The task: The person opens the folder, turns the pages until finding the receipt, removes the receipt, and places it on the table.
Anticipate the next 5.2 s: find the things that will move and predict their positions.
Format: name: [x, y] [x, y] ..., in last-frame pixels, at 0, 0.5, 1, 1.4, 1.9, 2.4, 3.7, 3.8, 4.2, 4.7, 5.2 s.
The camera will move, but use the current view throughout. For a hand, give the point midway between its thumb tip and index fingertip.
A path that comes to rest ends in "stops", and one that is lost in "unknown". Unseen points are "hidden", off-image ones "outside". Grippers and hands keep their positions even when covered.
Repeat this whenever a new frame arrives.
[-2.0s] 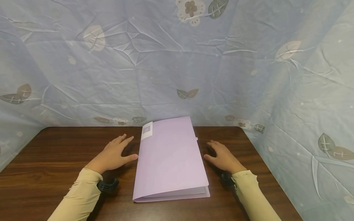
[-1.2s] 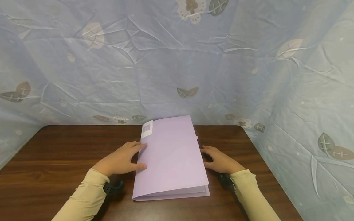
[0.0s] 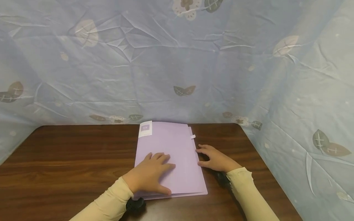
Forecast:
lilac plastic folder: [168, 158] [168, 159] [167, 159] [167, 159] [167, 159] [167, 157] [168, 154] [168, 153] [168, 153] [164, 154] [155, 156]
left hand: [173, 179] [181, 181] [177, 182] [176, 184] [174, 186] [173, 185] [179, 176] [178, 175] [172, 172] [164, 160] [153, 172]

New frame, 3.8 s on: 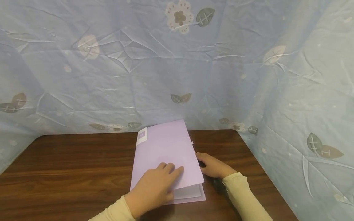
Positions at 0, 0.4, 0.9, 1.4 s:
lilac plastic folder: [165, 159] [165, 158] [161, 159] [152, 161]
left hand: [175, 180] [168, 176] [160, 164] [150, 176]

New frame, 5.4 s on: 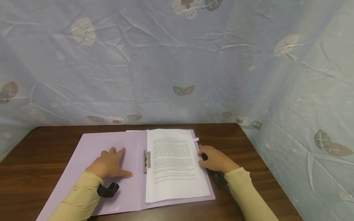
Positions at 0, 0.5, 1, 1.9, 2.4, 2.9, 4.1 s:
right hand: [199, 158] [198, 152] [190, 135] [187, 136] [186, 137] [186, 137] [191, 144]

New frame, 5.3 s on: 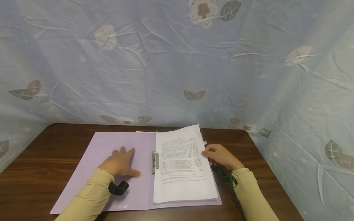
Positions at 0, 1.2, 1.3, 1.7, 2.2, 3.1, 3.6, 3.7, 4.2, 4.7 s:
lilac plastic folder: [141, 168] [151, 165] [151, 165] [153, 165] stops
white printed page: [182, 162] [191, 161] [191, 161] [192, 160] [191, 157] [155, 157] [145, 159] stops
right hand: [203, 155] [212, 155] [212, 155] [215, 153] [211, 144] [152, 135] [130, 148] [129, 149] [126, 153] [174, 149]

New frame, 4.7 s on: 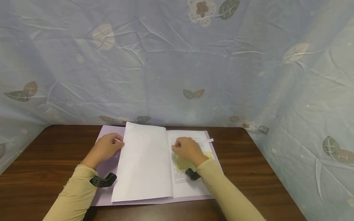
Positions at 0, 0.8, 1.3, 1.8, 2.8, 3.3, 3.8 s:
yellow paper receipt: [195, 161] [195, 161] [195, 161] [200, 159] [199, 162] [200, 162] [212, 155]
left hand: [124, 142] [127, 150] [131, 160] [134, 157] unknown
right hand: [175, 148] [206, 154] [206, 155] [206, 155] [208, 156] [209, 151] [223, 145]

